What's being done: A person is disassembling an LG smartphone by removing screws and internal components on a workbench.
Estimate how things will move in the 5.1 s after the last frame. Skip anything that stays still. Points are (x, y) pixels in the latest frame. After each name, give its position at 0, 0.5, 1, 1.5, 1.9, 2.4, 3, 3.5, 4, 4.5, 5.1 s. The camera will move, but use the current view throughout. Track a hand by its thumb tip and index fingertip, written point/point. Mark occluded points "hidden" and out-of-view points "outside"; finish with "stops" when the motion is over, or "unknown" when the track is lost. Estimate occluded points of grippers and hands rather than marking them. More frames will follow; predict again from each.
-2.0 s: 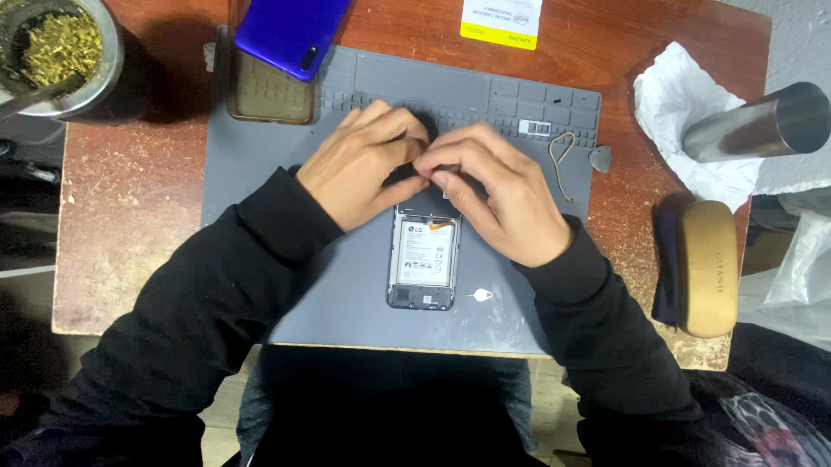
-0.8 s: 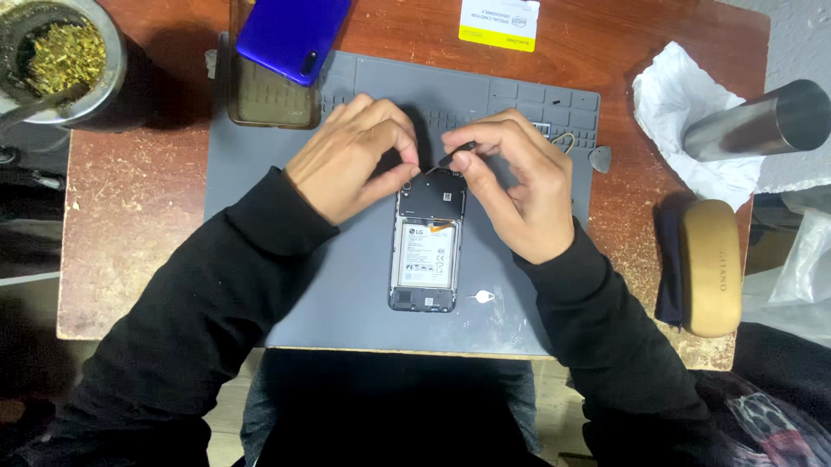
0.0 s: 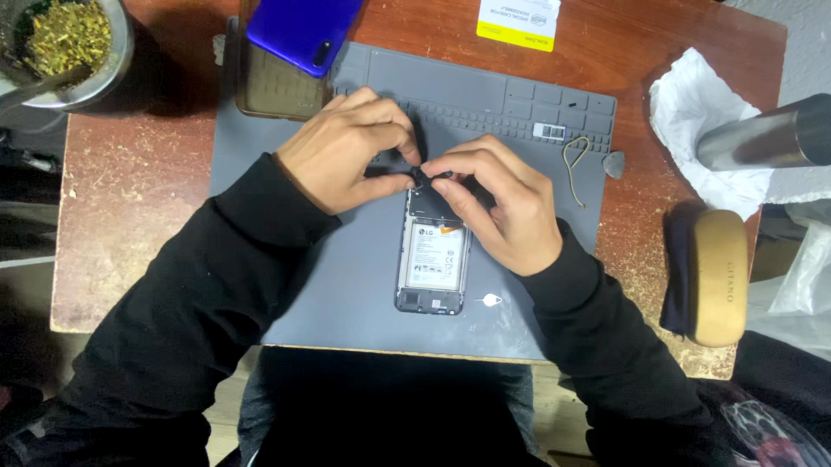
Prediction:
small black precision screwdriver: (438, 176) (434, 180) (426, 190) (425, 182) (428, 182) (429, 172) (429, 178) (425, 188) (429, 184) (452, 168) (437, 186)
left hand: (412, 180)/(405, 163) (410, 181)/(403, 163) (415, 183)/(411, 163) (422, 179)/(408, 165) (413, 181)/(403, 163) (412, 181)/(398, 163) (411, 184)/(400, 164) (411, 192)/(404, 181) (414, 193)/(399, 180) (417, 187)/(402, 178) (381, 135)/(377, 134)
right hand: (439, 178)/(424, 166) (437, 179)/(419, 168) (418, 193)/(402, 188) (416, 189)/(396, 175) (420, 185)/(404, 180) (430, 178)/(402, 157) (432, 179)/(409, 162) (418, 189)/(402, 170) (423, 187)/(401, 175) (468, 159)/(448, 146) (439, 188)/(426, 176)

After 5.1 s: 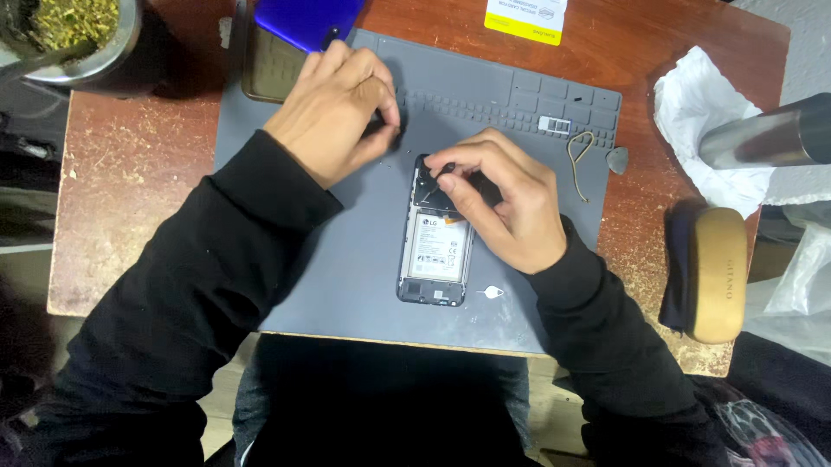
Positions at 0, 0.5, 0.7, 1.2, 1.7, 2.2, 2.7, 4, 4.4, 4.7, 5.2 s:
small black precision screwdriver: (444, 174) (437, 178) (438, 178) (437, 181) (432, 198) (432, 201) (431, 198) (432, 196) (439, 186) stops
left hand: (387, 124)/(383, 122) (388, 117)/(390, 116) (395, 113)/(391, 119) (414, 143)/(393, 138) (414, 142)/(395, 139) (415, 143)/(395, 137) (415, 140)/(397, 137) (417, 144)/(399, 143) (411, 203)/(400, 184) (411, 211)/(394, 192) (409, 206)/(399, 199)
right hand: (447, 175)/(434, 163) (437, 182)/(426, 173) (438, 183)/(425, 172) (437, 185)/(425, 173) (432, 199)/(417, 196) (418, 213)/(412, 199) (425, 205)/(404, 194) (423, 208)/(405, 200) (442, 192)/(414, 180) (427, 196)/(408, 184) (446, 181)/(412, 169)

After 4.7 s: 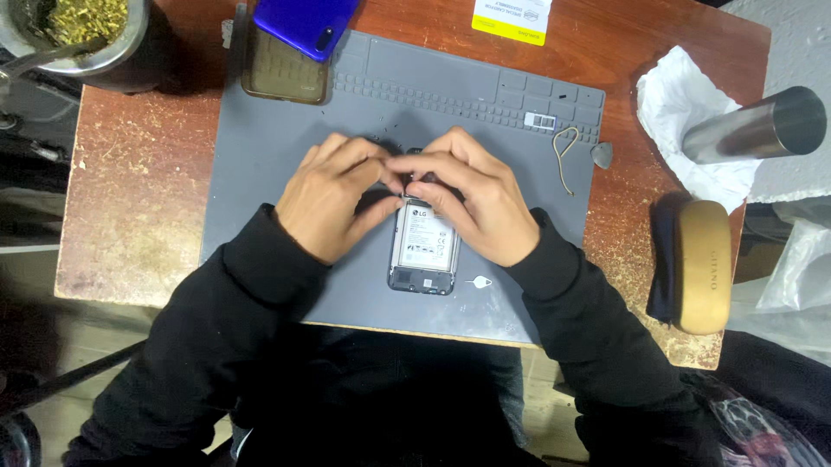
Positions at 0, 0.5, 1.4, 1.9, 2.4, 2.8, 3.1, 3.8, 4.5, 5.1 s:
small black precision screwdriver: (423, 179) (423, 178) (454, 163) (455, 174) (465, 183) (465, 184) (467, 184) stops
left hand: (401, 203)/(385, 185) (400, 198)/(390, 192) (397, 194)/(391, 189) (396, 182)/(390, 184) (377, 140)/(372, 140) (402, 186)/(384, 161) (399, 157)/(389, 154) (383, 144)/(372, 139) (380, 138)/(371, 132) (392, 135)/(380, 128)
right hand: (413, 184)/(395, 174) (430, 169)/(397, 158) (464, 152)/(437, 144) (466, 159)/(439, 155) (473, 172)/(455, 168) stops

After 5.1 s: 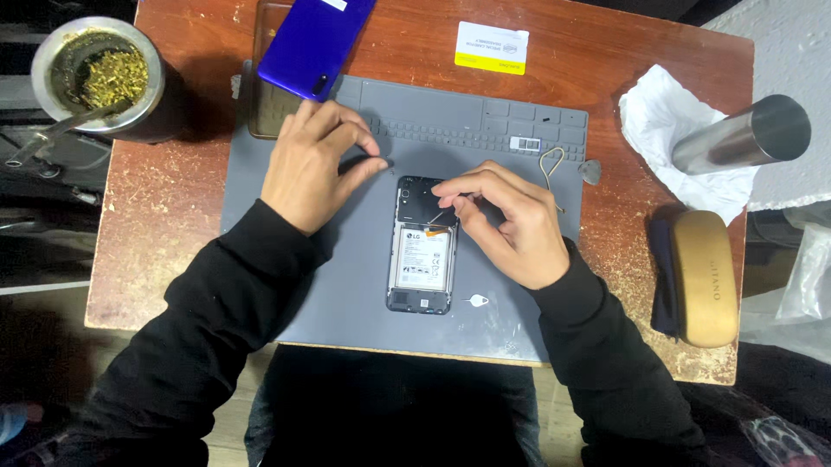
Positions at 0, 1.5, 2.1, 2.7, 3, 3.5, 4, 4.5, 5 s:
small black precision screwdriver: (452, 205) (434, 210) (435, 220) (429, 217) (431, 220) (437, 210) (439, 210) (437, 209) (430, 217)
left hand: (383, 164)/(371, 159) (406, 194)/(401, 187) (405, 197)/(401, 192) (403, 197)/(398, 194) (405, 198)/(400, 195) (406, 204)/(407, 181) (408, 206)/(408, 188) (413, 226)/(410, 189) (411, 223)/(408, 190)
right hand: (455, 194)/(435, 195) (437, 202)/(417, 203) (423, 223)/(413, 221) (428, 219)/(410, 212) (424, 224)/(413, 222) (431, 213)/(410, 205) (435, 212)/(408, 197) (438, 207)/(414, 198) (423, 224)/(411, 208)

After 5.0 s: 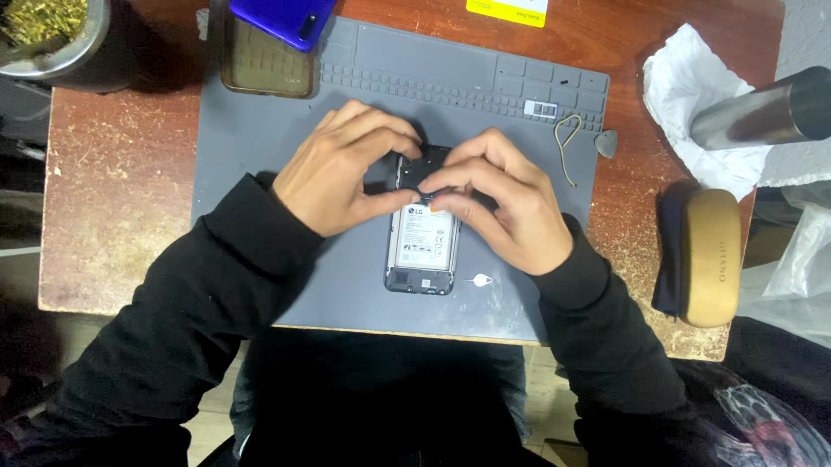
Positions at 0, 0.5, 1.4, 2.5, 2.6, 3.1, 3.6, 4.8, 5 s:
small black precision screwdriver: (444, 192) (452, 180) (454, 178) (456, 183) (455, 183) (466, 180) (471, 178) stops
left hand: (415, 195)/(414, 158) (414, 195)/(412, 159) (421, 196)/(417, 160) (429, 192)/(413, 180) (429, 193)/(414, 183) (429, 199)/(416, 186) (431, 192)/(418, 187) stops
right hand: (435, 199)/(423, 182) (448, 181)/(420, 160) (458, 181)/(429, 171) (447, 187)/(433, 182) (447, 187)/(434, 185) (459, 178)/(452, 179) (464, 178)/(455, 179) stops

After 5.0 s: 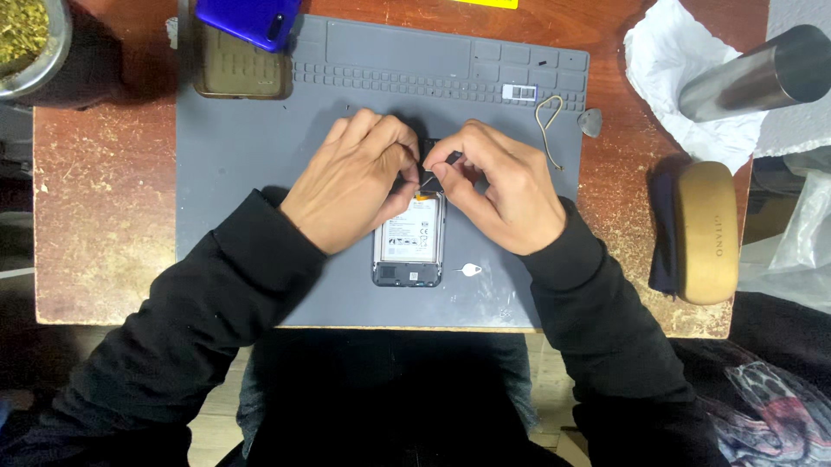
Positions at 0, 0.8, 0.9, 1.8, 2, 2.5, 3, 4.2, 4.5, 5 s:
small black precision screwdriver: (445, 163) (451, 158) (451, 158) (460, 141) (462, 137) (436, 127) (431, 131) (417, 126) stops
left hand: (413, 182)/(399, 179) (335, 99)/(324, 96) (334, 93)/(322, 92) (340, 95)/(330, 99) (341, 98)/(332, 99) (360, 110)/(333, 108) (362, 115)/(357, 104) (392, 156)/(395, 137) (392, 154)/(392, 131) (365, 130)/(379, 124)
right hand: (440, 161)/(429, 164) (445, 154)/(443, 162) (446, 154)/(444, 162) (452, 141)/(445, 142) (454, 137)/(448, 136) (433, 124)/(427, 130) (426, 129)/(422, 131) (425, 123)/(397, 114) (414, 134)/(396, 106) (424, 125)/(406, 124)

